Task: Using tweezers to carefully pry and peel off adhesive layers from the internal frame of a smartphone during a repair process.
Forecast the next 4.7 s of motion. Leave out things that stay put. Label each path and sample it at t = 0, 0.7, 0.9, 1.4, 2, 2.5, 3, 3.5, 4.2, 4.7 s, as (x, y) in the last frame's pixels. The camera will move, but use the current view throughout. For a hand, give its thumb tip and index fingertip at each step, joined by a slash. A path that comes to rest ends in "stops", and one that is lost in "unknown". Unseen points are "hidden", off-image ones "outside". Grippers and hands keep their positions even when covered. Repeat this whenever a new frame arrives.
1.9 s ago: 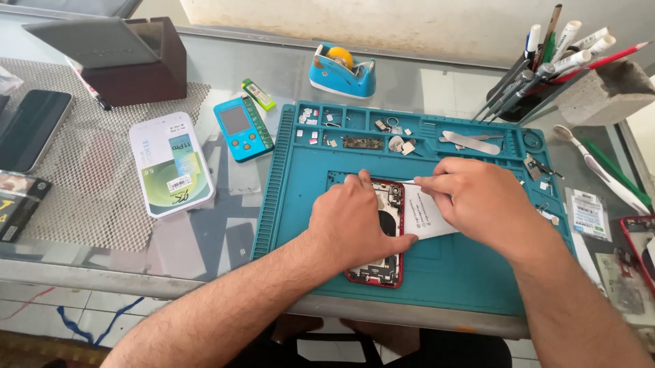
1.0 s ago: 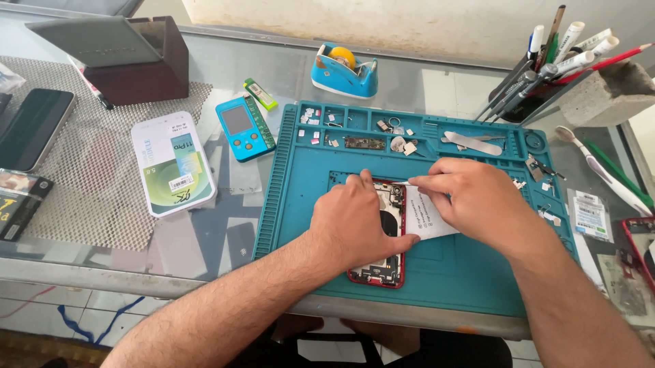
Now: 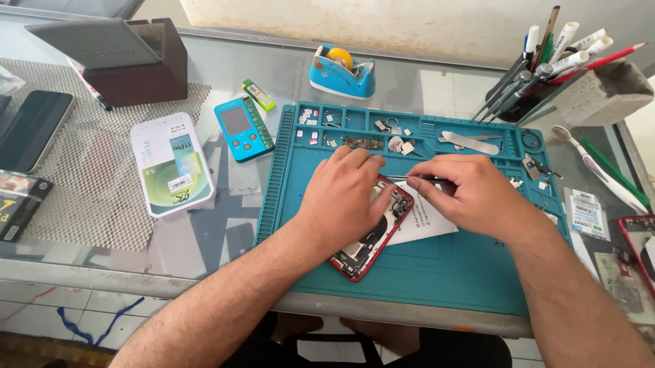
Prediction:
metal tweezers: (420, 179) (426, 172) (427, 173) (426, 177) (418, 189) (410, 186) (409, 187) (402, 187) (415, 188) (409, 185)
left hand: (389, 189)/(381, 164) (346, 176)/(325, 176) (335, 171)/(317, 175) (395, 221)/(353, 184) (407, 230)/(359, 201) (407, 231)/(359, 200) (402, 229)/(354, 201) (404, 227)/(358, 202) stops
right hand: (412, 178)/(406, 177) (424, 175)/(419, 175) (427, 176)/(421, 174) (426, 179)/(422, 175) (434, 201)/(424, 192) (433, 202)/(417, 187) (432, 195)/(418, 195) (421, 194)/(407, 196) (429, 197)/(417, 185) (436, 197)/(417, 187)

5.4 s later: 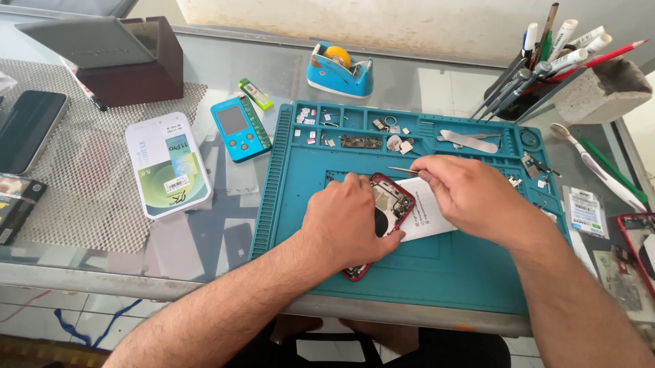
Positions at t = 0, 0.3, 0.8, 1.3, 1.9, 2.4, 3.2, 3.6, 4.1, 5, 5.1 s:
metal tweezers: (411, 171) (415, 179) (420, 166) (426, 175) (417, 183) (407, 182) stops
left hand: (403, 236)/(357, 192) (389, 192)/(377, 160) (330, 174)/(340, 180) (374, 199)/(360, 177) (407, 223)/(353, 175) stops
right hand: (425, 169)/(414, 175) (417, 174)/(410, 181) (433, 170)/(422, 165) (432, 181)/(423, 173) (417, 188)/(413, 179) (416, 188)/(409, 182) (418, 186)/(408, 183) (418, 186)/(407, 190) (426, 186)/(417, 191) (416, 185)/(406, 182) (416, 185)/(406, 182)

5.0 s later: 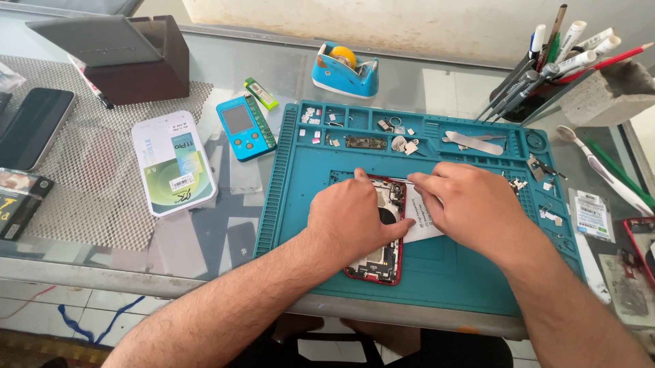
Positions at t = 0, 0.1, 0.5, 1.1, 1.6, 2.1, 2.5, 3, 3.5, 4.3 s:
red smartphone frame: (378, 231) (378, 231) (378, 231) (377, 217) stops
metal tweezers: (408, 181) (408, 181) (399, 180) (486, 195) (488, 224) (467, 245) (451, 253) (452, 253) (452, 241) (458, 236)
left hand: (412, 220)/(358, 178) (412, 221)/(358, 179) (411, 222)/(360, 176) (398, 251)/(382, 184) (377, 252)/(363, 196) stops
right hand: (421, 186)/(411, 183) (421, 186)/(411, 183) (420, 187)/(409, 187) (485, 189)/(476, 190) (460, 226)/(453, 217) (445, 236)/(439, 228) (435, 243)/(430, 223) (433, 239)/(429, 222) (430, 220)/(425, 219) (433, 217)/(427, 215)

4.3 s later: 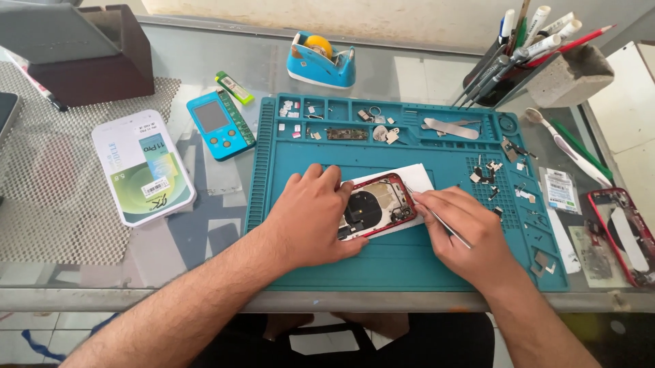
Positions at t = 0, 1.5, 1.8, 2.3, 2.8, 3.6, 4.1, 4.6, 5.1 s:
metal tweezers: (443, 222) (446, 211) (450, 216) (444, 207) (446, 212) (451, 219) (459, 222) (452, 221) (449, 220)
right hand: (418, 205)/(412, 204) (425, 194)/(413, 195) (426, 198)/(415, 199) (422, 191)/(410, 190) (426, 195)/(413, 194) (430, 202)/(419, 203) (434, 207)/(427, 204) (428, 204)/(420, 204) (426, 203)/(417, 202)

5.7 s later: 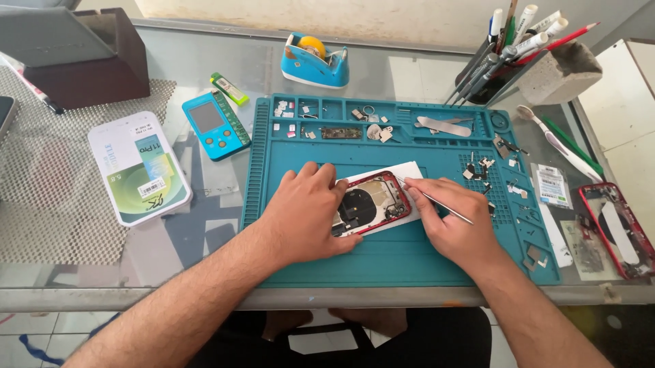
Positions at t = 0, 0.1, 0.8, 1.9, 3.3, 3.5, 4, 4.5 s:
metal tweezers: (437, 201) (436, 202) (441, 187) (443, 200) (460, 187) (454, 186) (436, 203) (454, 183)
left hand: (354, 240)/(343, 186) (353, 240)/(343, 185) (347, 242)/(343, 186) (349, 242)/(342, 186) (349, 245)/(341, 185) (357, 254)/(344, 175) (379, 208)/(377, 204) (322, 167)/(321, 168)
right hand: (414, 187)/(404, 183) (413, 187)/(403, 182) (419, 184)/(409, 179) (420, 194)/(412, 185) (452, 188)/(432, 179) (443, 188)/(423, 177) (420, 207)/(400, 200) (428, 186)/(417, 176)

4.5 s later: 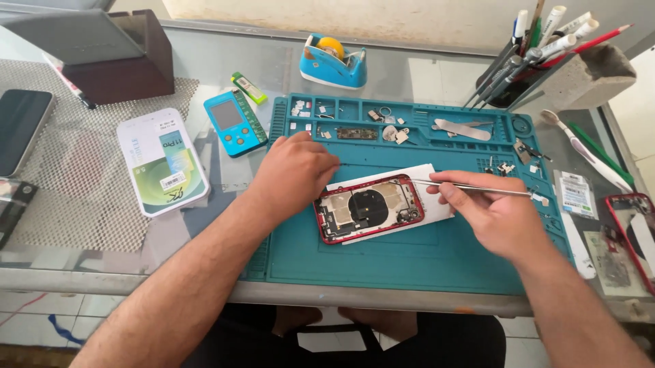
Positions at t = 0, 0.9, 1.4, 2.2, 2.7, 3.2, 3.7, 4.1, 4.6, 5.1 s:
metal tweezers: (471, 187) (459, 174) (457, 176) (456, 178) (454, 179) (457, 177) (461, 173) (461, 182) stops
left hand: (337, 167)/(336, 168) (325, 164)/(326, 164) (315, 174)/(321, 166) (310, 164)/(325, 166) (303, 164)/(324, 156) (305, 158)/(304, 158) (360, 201)/(358, 160) (360, 243)/(350, 182) (359, 240)/(355, 186) (359, 239)/(358, 186)
right hand: (444, 189)/(433, 179) (433, 178)/(424, 169) (432, 179)/(425, 171) (432, 182)/(422, 174) (431, 183)/(422, 175) (434, 181)/(425, 173) (440, 177)/(433, 163) (438, 178)/(435, 176) (436, 182)/(431, 183) (432, 176)/(427, 178)

